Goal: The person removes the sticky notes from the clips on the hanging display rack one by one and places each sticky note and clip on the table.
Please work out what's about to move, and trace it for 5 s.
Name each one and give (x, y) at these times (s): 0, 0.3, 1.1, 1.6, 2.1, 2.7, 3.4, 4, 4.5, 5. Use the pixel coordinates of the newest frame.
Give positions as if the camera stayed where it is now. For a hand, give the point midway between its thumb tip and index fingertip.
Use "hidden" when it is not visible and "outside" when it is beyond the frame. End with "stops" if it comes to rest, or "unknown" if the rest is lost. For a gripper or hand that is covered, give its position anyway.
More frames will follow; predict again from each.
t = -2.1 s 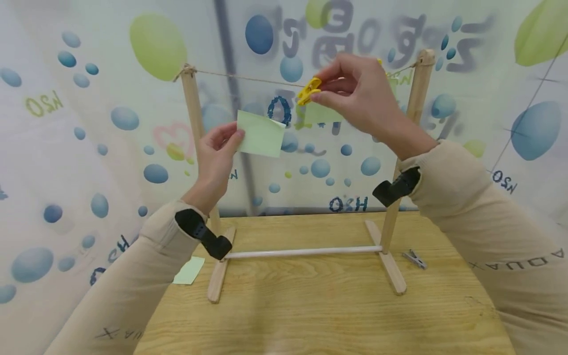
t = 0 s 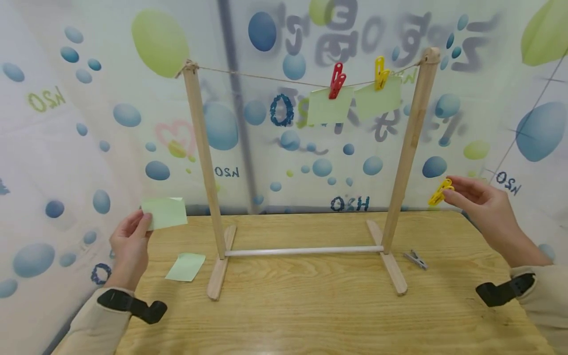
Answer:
light green sticky note: (164, 212) (169, 223) (183, 249) (188, 258) (187, 263) (189, 265) (190, 267) (189, 269) stops
yellow clothespin: (441, 192) (444, 205) (448, 227) (437, 238) (433, 248) (433, 254) stops
left hand: (141, 215) (144, 225) (156, 248) (163, 258) (164, 265) (165, 265) (165, 268) (164, 267) (167, 250) (182, 222)
right hand: (440, 187) (443, 200) (446, 221) (432, 233) (427, 241) (425, 247) (425, 252) (427, 250) (436, 241) (437, 210)

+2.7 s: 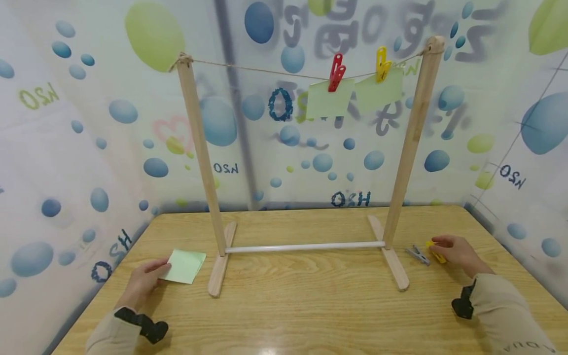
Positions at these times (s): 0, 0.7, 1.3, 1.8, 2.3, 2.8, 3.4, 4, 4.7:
left hand: (164, 263) (165, 266) (164, 265) (166, 248) (180, 221) (233, 190) (279, 141) (295, 102) (316, 98)
right hand: (427, 243) (427, 248) (429, 246) (438, 237) (439, 206) (415, 156) (363, 98) (339, 59) (330, 61)

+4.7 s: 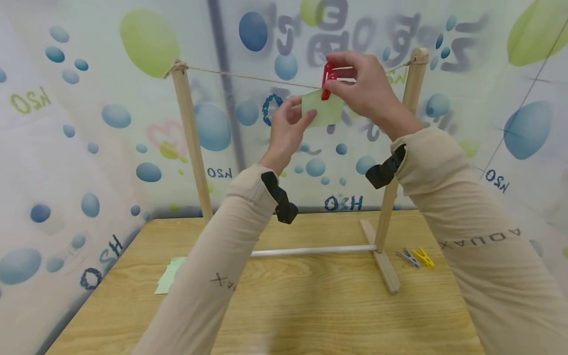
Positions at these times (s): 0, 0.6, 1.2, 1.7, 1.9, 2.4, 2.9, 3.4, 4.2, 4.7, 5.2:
light green sticky note: (322, 107) (323, 112) (322, 112) (320, 111) (320, 109) (317, 110) (316, 111) (309, 122) (277, 141) (230, 148) (183, 181)
red clothespin: (328, 81) (329, 83) (329, 82) (327, 83) (328, 82) (332, 74) (333, 70) (341, 77) (361, 100) (381, 124) (413, 142)
left hand: (308, 104) (305, 107) (305, 105) (301, 103) (301, 104) (298, 103) (297, 105) (290, 115) (259, 131) (213, 141) (167, 177)
right hand: (321, 69) (322, 69) (323, 69) (321, 70) (325, 68) (330, 62) (330, 59) (338, 67) (361, 90) (380, 112) (410, 131)

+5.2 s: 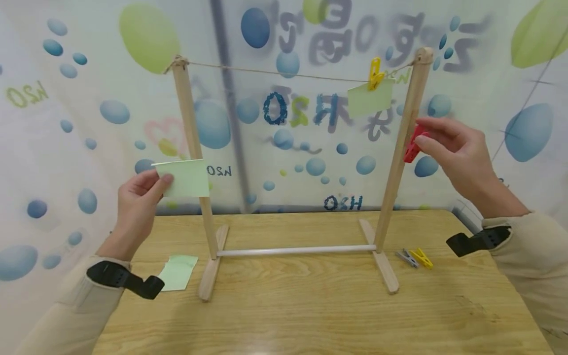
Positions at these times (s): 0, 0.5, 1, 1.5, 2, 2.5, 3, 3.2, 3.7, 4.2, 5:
light green sticky note: (183, 178) (160, 217) (163, 244) (169, 255) (168, 268) (167, 270) stops
red clothespin: (415, 143) (423, 183) (429, 216) (437, 233) (439, 245) (437, 252) (434, 255) (432, 254) (430, 254) (431, 256) (434, 257)
left hand: (167, 175) (143, 216) (145, 244) (149, 253) (150, 263) (149, 267) (149, 269) (149, 269) (148, 270) (149, 269) (144, 245)
right hand: (413, 132) (420, 173) (424, 207) (429, 221) (430, 236) (428, 243) (425, 247) (425, 248) (426, 249) (426, 248) (436, 236)

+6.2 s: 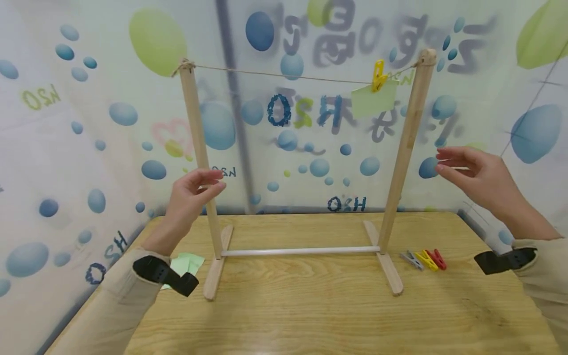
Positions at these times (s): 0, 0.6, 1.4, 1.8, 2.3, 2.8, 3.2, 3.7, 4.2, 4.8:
yellow clothespin: (379, 76) (379, 76) (379, 76) (375, 75) (375, 75) (376, 74) (377, 73) (379, 73) (382, 72) (387, 65)
left hand: (219, 179) (280, 148) (327, 124) (343, 114) (353, 107) (353, 109) (356, 115) (353, 113) (351, 113) (344, 115)
right hand: (431, 161) (418, 105) (380, 64) (373, 64) (370, 70) (373, 64) (374, 64) (378, 62) (385, 60) (391, 53)

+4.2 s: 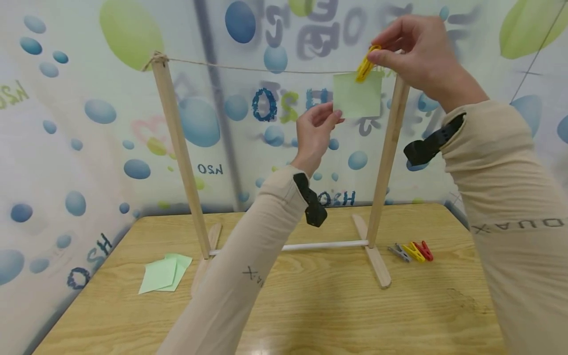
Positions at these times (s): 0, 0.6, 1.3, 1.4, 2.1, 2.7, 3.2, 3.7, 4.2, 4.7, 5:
light green sticky note: (358, 95) (349, 97) (336, 105) (334, 107) (291, 144) (220, 169) (170, 194) (146, 226) (160, 260) (160, 270) (162, 272)
yellow clothespin: (367, 64) (372, 57) (378, 61) (381, 59) (404, 83) (428, 125) (437, 163) (440, 198) (434, 223) (439, 233) (441, 240)
left hand: (335, 107) (328, 110) (315, 116) (312, 119) (268, 150) (202, 176) (151, 201) (124, 236) (139, 265) (139, 277) (139, 280)
right hand: (366, 52) (373, 44) (378, 50) (381, 51) (405, 75) (427, 115) (435, 154) (438, 190) (431, 214) (436, 224) (436, 229)

